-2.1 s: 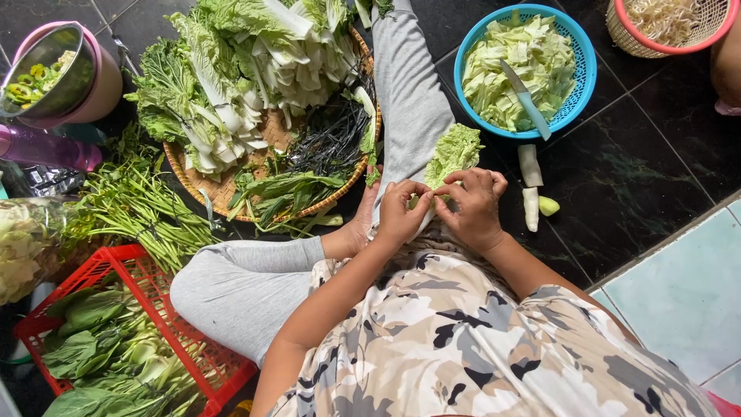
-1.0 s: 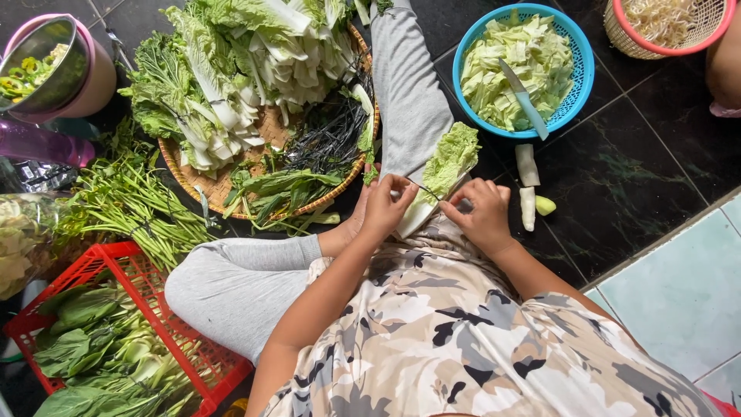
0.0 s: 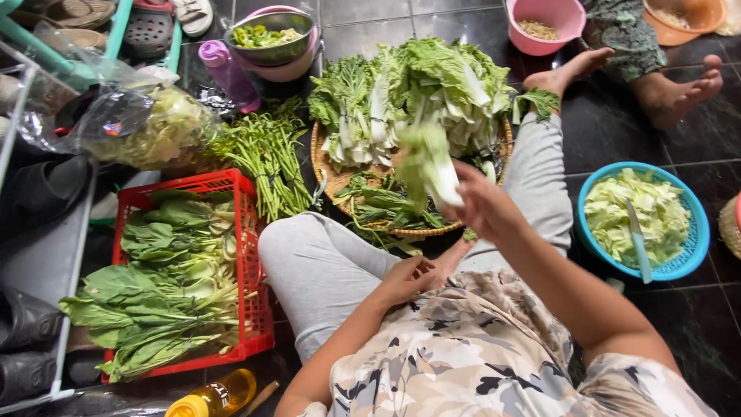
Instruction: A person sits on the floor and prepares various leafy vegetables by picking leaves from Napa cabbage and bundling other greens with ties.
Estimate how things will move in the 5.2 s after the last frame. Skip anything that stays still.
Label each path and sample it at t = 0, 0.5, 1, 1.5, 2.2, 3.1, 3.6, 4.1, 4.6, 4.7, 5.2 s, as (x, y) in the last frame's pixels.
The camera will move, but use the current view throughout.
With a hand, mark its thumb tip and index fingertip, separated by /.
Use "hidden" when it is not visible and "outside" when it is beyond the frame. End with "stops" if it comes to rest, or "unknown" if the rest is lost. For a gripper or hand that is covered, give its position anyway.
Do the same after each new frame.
tied napa cabbage bundle: (431, 168) (373, 96) (394, 109) stops
thin black tie: hidden hidden hidden hidden (447, 234) (430, 238) stops
left hand: (436, 273)/(432, 266) (421, 267)/(420, 264) (427, 266)/(425, 259) (437, 260)/(438, 254) (438, 240)/(439, 234) (429, 238)/(428, 236) (435, 243)/(435, 245) (432, 242)/(433, 243) stops
right hand: (453, 186)/(443, 160) (381, 120)/(392, 106) (501, 175)/(503, 168) (453, 204)/(449, 197) (453, 219)/(456, 217) (432, 230)/(429, 227) (437, 227)/(434, 227) (435, 229)/(434, 229) (433, 236)/(432, 234) stops

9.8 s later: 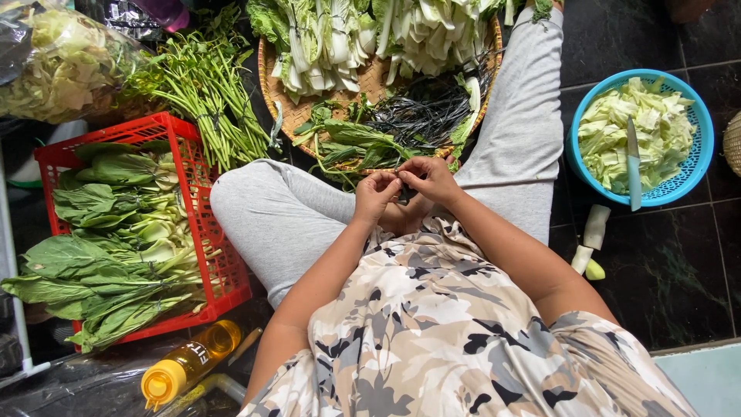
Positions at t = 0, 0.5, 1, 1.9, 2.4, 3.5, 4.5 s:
thin black tie: (401, 185) (402, 186) (402, 186) (401, 186) (400, 187) (456, 144) (453, 189)
left hand: (399, 180)/(396, 177) (400, 181)/(397, 179) (401, 181)/(398, 179) (398, 177)/(396, 173) (397, 179)/(395, 176) (297, 164)/(295, 172) (429, 202)/(432, 200)
right hand: (399, 173)/(396, 170) (400, 174)/(398, 174) (400, 173)/(398, 176) (400, 173)/(402, 173) (399, 177)/(401, 177) (459, 114)/(467, 125) (461, 176)/(463, 175)

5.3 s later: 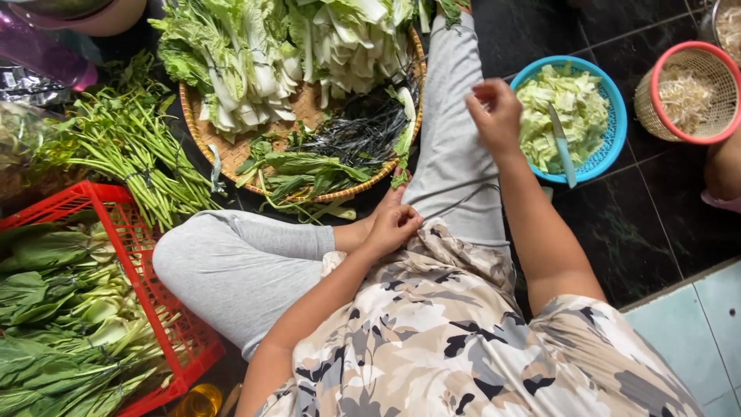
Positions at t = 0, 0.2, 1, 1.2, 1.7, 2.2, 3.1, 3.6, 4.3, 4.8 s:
thin black tie: (446, 190) (434, 214) (448, 206) (446, 204) (456, 202) (454, 205) (451, 205) (463, 202) (457, 199) (441, 221)
bunch of napa cabbage leaves: (359, 7) (359, 7) outside outside hidden hidden outside outside (511, 78) (452, 173)
left hand: (421, 218)/(418, 223) (421, 221)/(418, 223) (427, 216)/(423, 220) (427, 215)/(422, 219) (426, 217)/(424, 220) (426, 217)/(424, 219) (428, 217)/(424, 220) (429, 219)/(425, 223) (427, 218)/(423, 225) (440, 221)/(435, 226)
right hand: (468, 95)/(474, 88) (380, 31)/(386, 15) outside (363, 8)/outside unknown

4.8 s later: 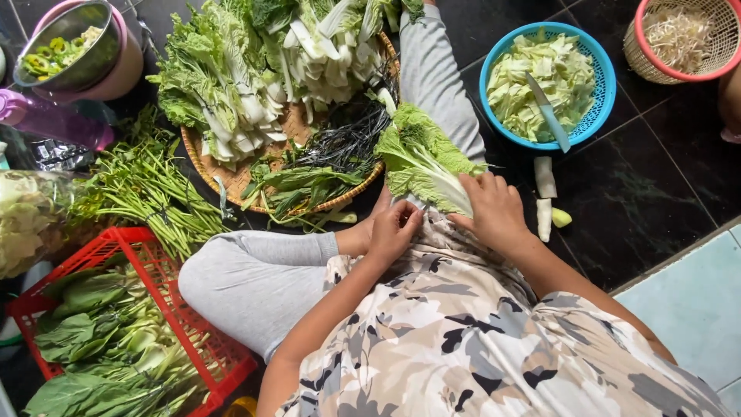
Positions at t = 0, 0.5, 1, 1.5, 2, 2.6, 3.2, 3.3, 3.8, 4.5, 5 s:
thin black tie: (424, 210) (430, 203) (489, 165) (479, 160) (488, 174) (453, 187) stops
left hand: (422, 210)/(419, 215) (419, 216)/(417, 217) (418, 210)/(417, 212) (424, 210)/(420, 210) (443, 193)/(439, 191) (457, 195)/(453, 184) (457, 190)/(449, 187) (454, 193)/(448, 189) (447, 187)/(445, 187) stops
right hand: (453, 218)/(463, 175) (445, 185)/(449, 168) (485, 174)/(494, 148) (484, 155)/(479, 153) (495, 170)/(495, 171) (456, 183)/(453, 173) (450, 192)/(452, 182) (451, 184)/(452, 182) (452, 185)/(456, 185) (457, 179)/(458, 181) (453, 205)/(459, 188)

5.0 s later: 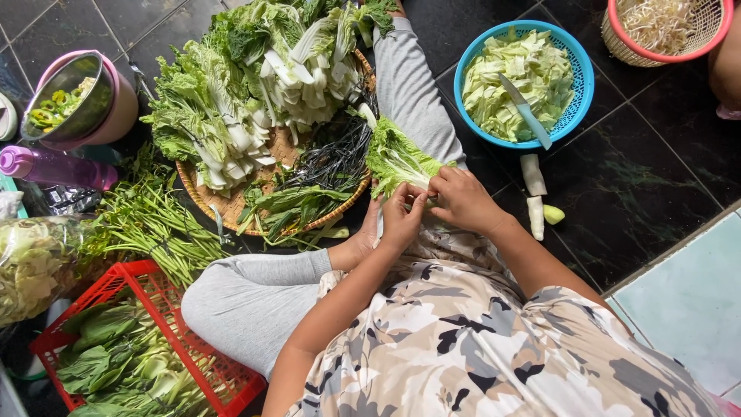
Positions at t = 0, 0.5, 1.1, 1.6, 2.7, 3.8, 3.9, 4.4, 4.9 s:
thin black tie: (426, 196) (426, 194) (433, 192) (433, 191) (426, 206) (425, 216) (426, 217) (425, 209) (421, 206)
bunch of napa cabbage leaves: (411, 168) (412, 170) (414, 173) (415, 176) (409, 178) stops
left hand: (426, 193)/(424, 195) (419, 192)/(416, 196) (428, 197)/(424, 200) (414, 201)/(411, 205) (437, 217)/(435, 207) (417, 222)/(413, 223) (424, 222)/(422, 223) (427, 212)/(426, 210) (423, 208)/(422, 208)
right hand: (432, 212)/(435, 196) (430, 197)/(431, 194) (445, 185)/(441, 184) (458, 183)/(453, 181) (431, 205)/(429, 203) (439, 219)/(444, 218) (435, 224)/(441, 224) (423, 206)/(425, 206) (425, 207)/(429, 209)

